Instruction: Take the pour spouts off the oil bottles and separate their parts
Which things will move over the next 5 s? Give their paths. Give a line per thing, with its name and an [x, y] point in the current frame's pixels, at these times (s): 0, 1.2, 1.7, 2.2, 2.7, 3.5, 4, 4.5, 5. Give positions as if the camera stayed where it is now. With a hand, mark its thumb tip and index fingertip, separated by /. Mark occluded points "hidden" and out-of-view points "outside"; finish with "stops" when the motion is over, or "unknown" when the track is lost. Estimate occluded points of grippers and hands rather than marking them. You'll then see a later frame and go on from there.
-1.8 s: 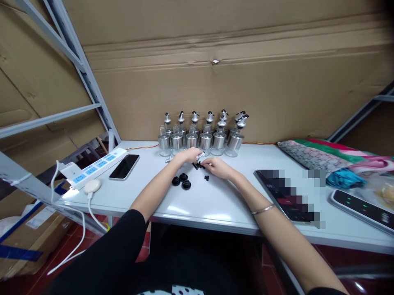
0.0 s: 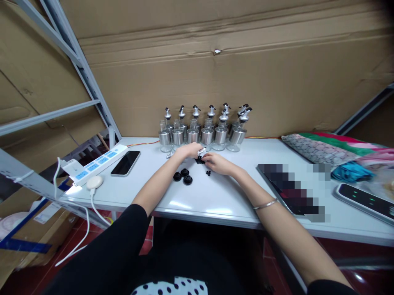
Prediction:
silver pour spout: [202, 152] [202, 152] [202, 148] [203, 146] [205, 144] [206, 143] [202, 143] stops
small black plug: hidden hidden hidden hidden hidden [209, 145] [205, 162] [207, 167] [206, 169]
left hand: [198, 158]/[200, 156] [197, 159]/[200, 157] [197, 158]/[200, 150] [202, 156]/[204, 154] [210, 151]/[206, 147] [207, 150]/[205, 145] [205, 148]/[204, 144] stops
right hand: [207, 163]/[199, 163] [205, 163]/[199, 164] [208, 147]/[203, 146] [208, 146]/[206, 145] [209, 145]/[209, 150] [209, 147]/[207, 146] [205, 165]/[205, 165] [204, 165]/[209, 171] [203, 170]/[206, 173]

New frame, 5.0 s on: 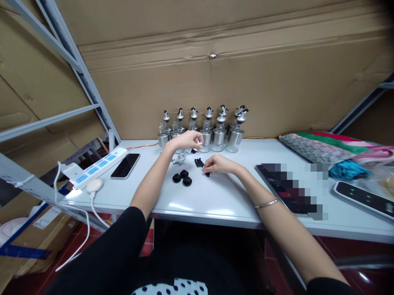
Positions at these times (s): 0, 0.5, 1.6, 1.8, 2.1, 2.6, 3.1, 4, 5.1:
silver pour spout: [199, 143] [200, 144] [213, 139] [213, 140] [207, 141] [202, 142] [195, 147] [175, 147] [175, 157]
round black spout base: hidden hidden [215, 140] [214, 141] [212, 142] [206, 143] [199, 148] [208, 146] [193, 173]
left hand: [201, 149]/[201, 146] [203, 150]/[202, 147] [213, 141]/[212, 138] [217, 148]/[222, 137] [213, 149]/[216, 141] [205, 151]/[209, 141] [197, 152]/[200, 149] [176, 150]/[175, 147] [179, 161]/[179, 151]
right hand: [202, 172]/[206, 174] [202, 174]/[205, 173] [216, 137]/[215, 142] [217, 136]/[219, 143] [211, 140]/[217, 145] [204, 147]/[207, 145] [200, 153]/[195, 152] [206, 150]/[208, 148] [195, 174]/[189, 172]

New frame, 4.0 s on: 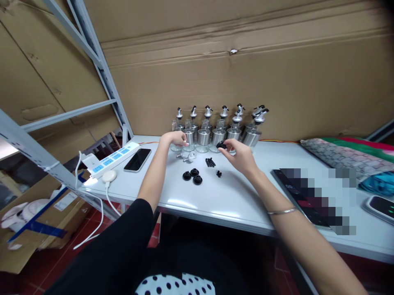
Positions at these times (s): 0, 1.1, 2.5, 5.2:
silver pour spout: [186, 144] [186, 154] [184, 155] hidden
round black spout base: [222, 146] [203, 172] stops
left hand: [187, 147]/[186, 145] [190, 159]/[190, 149] [189, 163]/[189, 151] [208, 144]/[209, 135]
right hand: [219, 149]/[222, 147] [206, 174]/[200, 170] [214, 157]/[211, 156] unknown

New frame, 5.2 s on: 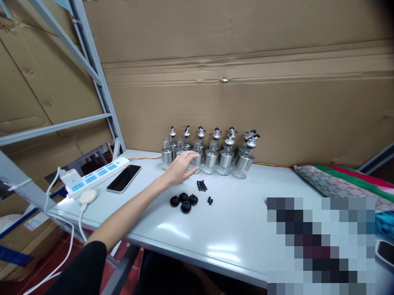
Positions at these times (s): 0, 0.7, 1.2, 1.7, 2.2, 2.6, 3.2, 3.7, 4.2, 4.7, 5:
steel-sleeved glass oil bottle: [226, 160] [226, 160] [235, 159] [219, 172] [207, 169] [209, 169] [210, 171] [224, 164] [224, 164] [225, 159] [225, 159]
silver pour spout: [230, 140] [232, 139] [236, 133] [210, 130] [198, 136] [202, 141] [204, 144] [200, 145] [188, 135] [182, 143] [186, 148]
black spout lever: [230, 134] [233, 132] [236, 127] [208, 121] [195, 126] [200, 132] [202, 132] [204, 137] [191, 129] hidden hidden
left hand: [198, 167]/[200, 158] [235, 147]/[233, 131] [241, 139]/[238, 124] [225, 129]/[217, 124] [221, 131]/[210, 134] [233, 146]/[218, 150] [233, 155]/[218, 159] [208, 146]/[210, 141] [193, 143]/[196, 132] [181, 150]/[184, 143] [183, 156]/[188, 148]

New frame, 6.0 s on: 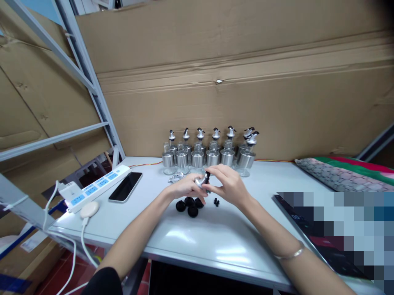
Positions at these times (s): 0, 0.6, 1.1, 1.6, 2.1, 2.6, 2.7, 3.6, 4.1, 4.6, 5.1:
silver pour spout: [201, 181] [193, 175] [195, 175] [194, 178] [191, 176] stops
black spout lever: [207, 176] [222, 187] [218, 187] [211, 187] stops
left hand: [208, 197]/[201, 186] [191, 176]/[195, 172] [192, 178]/[197, 175] [199, 179]/[197, 175] [194, 177]/[195, 175] [194, 178]/[195, 176] [194, 178]/[195, 176] [192, 177]/[194, 175] stops
right hand: [202, 184]/[202, 172] [214, 181]/[218, 187] [222, 184]/[214, 188] [225, 186]/[209, 186] [219, 187]/[207, 190] [215, 187]/[203, 186] [215, 186]/[203, 186] [215, 189]/[201, 189] [214, 188]/[201, 189] [215, 188]/[205, 191] [215, 187]/[207, 189]

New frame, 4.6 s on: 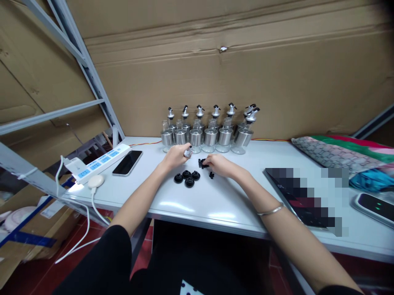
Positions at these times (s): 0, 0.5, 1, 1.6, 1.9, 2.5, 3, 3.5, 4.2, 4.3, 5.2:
silver pour spout: [188, 152] [188, 152] [188, 153] [187, 152] [187, 153] [187, 153] [187, 153] [188, 152] [196, 153] stops
left hand: [189, 153]/[191, 152] [189, 153]/[190, 152] [190, 154]/[190, 151] [190, 153]/[190, 152] [190, 153]/[190, 152] [190, 154]/[190, 152] [189, 154]/[190, 152] [188, 154]/[192, 150] [188, 158]/[197, 156] [187, 158]/[197, 157] [201, 161]/[201, 150]
right hand: [211, 164]/[202, 167] [211, 163]/[204, 165] [212, 164]/[201, 165] [208, 164]/[200, 164] [209, 165]/[199, 165] [209, 167]/[197, 165] [209, 166]/[197, 165] [210, 165]/[200, 164] [201, 153]/[198, 154] [201, 153]/[198, 154] [203, 152]/[203, 155]

